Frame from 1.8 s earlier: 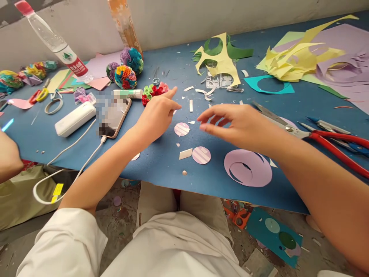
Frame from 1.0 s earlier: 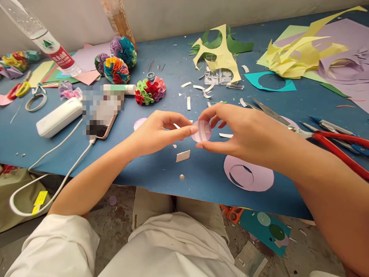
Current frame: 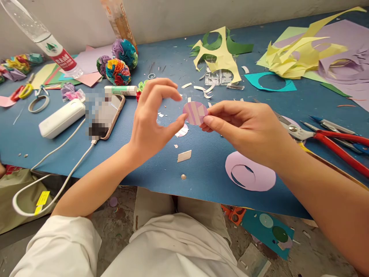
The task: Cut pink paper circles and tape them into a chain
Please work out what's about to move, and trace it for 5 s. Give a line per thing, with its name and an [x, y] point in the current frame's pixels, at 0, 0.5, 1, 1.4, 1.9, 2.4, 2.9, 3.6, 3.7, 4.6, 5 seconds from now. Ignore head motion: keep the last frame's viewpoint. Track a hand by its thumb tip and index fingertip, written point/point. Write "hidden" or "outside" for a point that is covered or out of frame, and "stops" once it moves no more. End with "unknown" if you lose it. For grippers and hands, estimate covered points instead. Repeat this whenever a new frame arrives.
pink paper circle with tape strips: [195, 113] [197, 121] [196, 122] [197, 127] [197, 130] [194, 123] [199, 112] [193, 113] [190, 114] [196, 117] [193, 125]
left hand: [192, 113]/[182, 99] [197, 123]/[196, 126] [200, 122]/[198, 125] [199, 129]/[197, 128] [197, 125]/[196, 129] [181, 109]/[183, 114] [183, 109]/[187, 110] [193, 119]/[189, 123] [194, 121]/[191, 125] [193, 124]/[190, 130] [199, 131]/[196, 123]
right hand: [203, 118]/[201, 124] [202, 125]/[195, 132] [201, 130]/[193, 135] [202, 129]/[195, 136] [203, 127]/[195, 135] [205, 124]/[202, 133] [212, 114]/[208, 122] [204, 122]/[202, 127] [205, 121]/[198, 124] [206, 121]/[205, 131] [203, 120]/[196, 127]

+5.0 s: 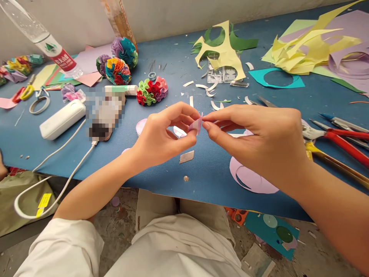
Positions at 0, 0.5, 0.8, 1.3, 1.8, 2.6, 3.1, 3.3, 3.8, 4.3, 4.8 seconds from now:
pink paper circle with tape strips: [196, 125] [200, 125] [200, 122] [197, 131] [197, 133] [199, 130] [189, 110] [197, 127] [200, 136] stops
white tape backing strip: hidden hidden hidden hidden hidden hidden [215, 109] [221, 144] stops
white tape backing strip: hidden hidden hidden [195, 135] [195, 135] [195, 135] [182, 112] [190, 127] [193, 136] hidden hidden
left hand: [203, 132]/[199, 123] [199, 118]/[195, 126] [199, 126]/[200, 128] [206, 121]/[200, 127] [211, 123]/[201, 130] [206, 119]/[200, 126] [181, 98]/[185, 98] [198, 114]/[197, 113] [203, 123]/[200, 122] [203, 127]/[202, 128] [200, 126]/[200, 130]
right hand: [207, 120]/[199, 128] [205, 124]/[209, 128] [209, 123]/[200, 129] [206, 125]/[199, 133] [203, 126]/[200, 135] [211, 124]/[211, 133] [222, 107]/[228, 116] [226, 105]/[218, 105] [203, 124]/[201, 132] [205, 125]/[201, 136] [204, 125]/[199, 136]

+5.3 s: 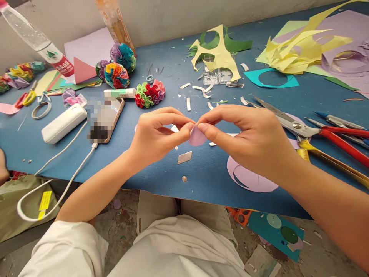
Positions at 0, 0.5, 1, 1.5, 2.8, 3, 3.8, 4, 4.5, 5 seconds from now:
pink paper circle with tape strips: [197, 136] [195, 135] [195, 136] [196, 122] [193, 113] [191, 110] [144, 110] [139, 110] [148, 111] [143, 110]
left hand: [195, 124]/[196, 128] [192, 127]/[193, 128] [193, 128]/[191, 131] [174, 116]/[174, 121] [186, 111]/[184, 113] [183, 108]/[181, 110] [134, 109]/[140, 109] [129, 113]/[135, 111] [145, 124]/[143, 114] [139, 117]/[142, 116]
right hand: [200, 124]/[198, 135] [197, 128]/[195, 135] [196, 127]/[193, 131] [202, 119]/[201, 125] [199, 116]/[198, 110] [197, 119]/[200, 117] [158, 116]/[158, 116] [148, 116]/[147, 113] [151, 114]/[150, 109] [146, 115]/[146, 108]

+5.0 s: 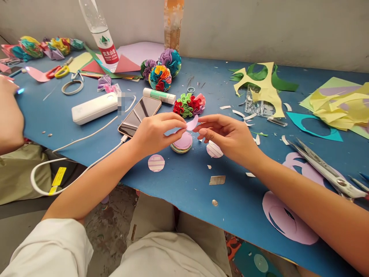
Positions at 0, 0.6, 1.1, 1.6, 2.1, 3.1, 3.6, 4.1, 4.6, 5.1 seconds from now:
pink paper circle with tape strips: [192, 123] [188, 133] [186, 134] [186, 138] [183, 138] stops
pink paper circle with tape strips: [156, 162] [156, 162] [156, 162] [156, 162] [156, 162] [156, 162] [155, 162] [154, 161] [181, 170] [252, 159]
left hand: [184, 129]/[187, 128] [178, 130]/[180, 133] [178, 131]/[179, 134] [178, 139]/[177, 143] [173, 138]/[172, 144] [171, 144]/[177, 146] [173, 162]/[189, 138] [161, 165]/[158, 157] [192, 169]/[185, 156] [255, 153]/[245, 146]
right hand: [197, 131]/[194, 122] [199, 132]/[195, 134] [197, 137]/[194, 137] [195, 137]/[190, 139] [196, 138]/[187, 140] [198, 141]/[191, 145] [207, 126]/[199, 133] [224, 114]/[210, 120] [236, 187]/[224, 176] [259, 162]/[248, 162]

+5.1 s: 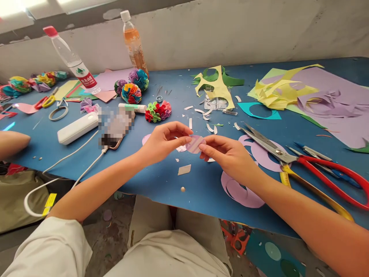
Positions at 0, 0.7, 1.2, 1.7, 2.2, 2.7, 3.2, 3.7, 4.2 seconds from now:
pink paper circle with tape strips: [195, 144] [192, 149] [190, 149] [190, 155] [189, 151] [188, 152] [188, 151] [186, 151] [185, 151]
left hand: [194, 139]/[190, 136] [191, 150]/[193, 153] [188, 150]/[192, 155] [190, 152]/[192, 156] [191, 150]/[192, 152] [191, 148]/[192, 150] [188, 150]/[189, 152] [187, 150]/[188, 153] [185, 149]/[186, 152]
right hand: [196, 145]/[195, 147] [194, 152]/[191, 156] [192, 153]/[188, 157] [190, 154]/[185, 159] [193, 152]/[185, 157] [194, 151]/[185, 155] [194, 154]/[184, 157] [193, 153]/[184, 155] [193, 154]/[184, 153]

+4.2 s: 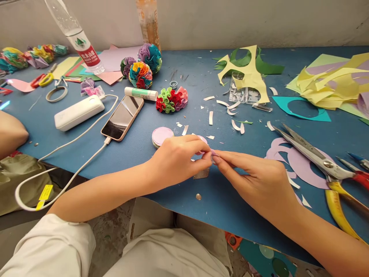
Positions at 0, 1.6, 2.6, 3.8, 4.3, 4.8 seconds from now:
pink paper circle with tape strips: [212, 155] [217, 152] [212, 147] [220, 144] [223, 147] [227, 152]
left hand: [209, 150]/[208, 155] [213, 149]/[214, 152] [211, 147]/[212, 147] [194, 133]/[199, 133] [212, 147]/[216, 143] [212, 148]/[216, 148]
right hand: [217, 158]/[204, 154] [222, 155]/[209, 154] [220, 156]/[206, 140] [228, 141]/[221, 137] [232, 144]/[220, 138] [223, 157]/[218, 152]

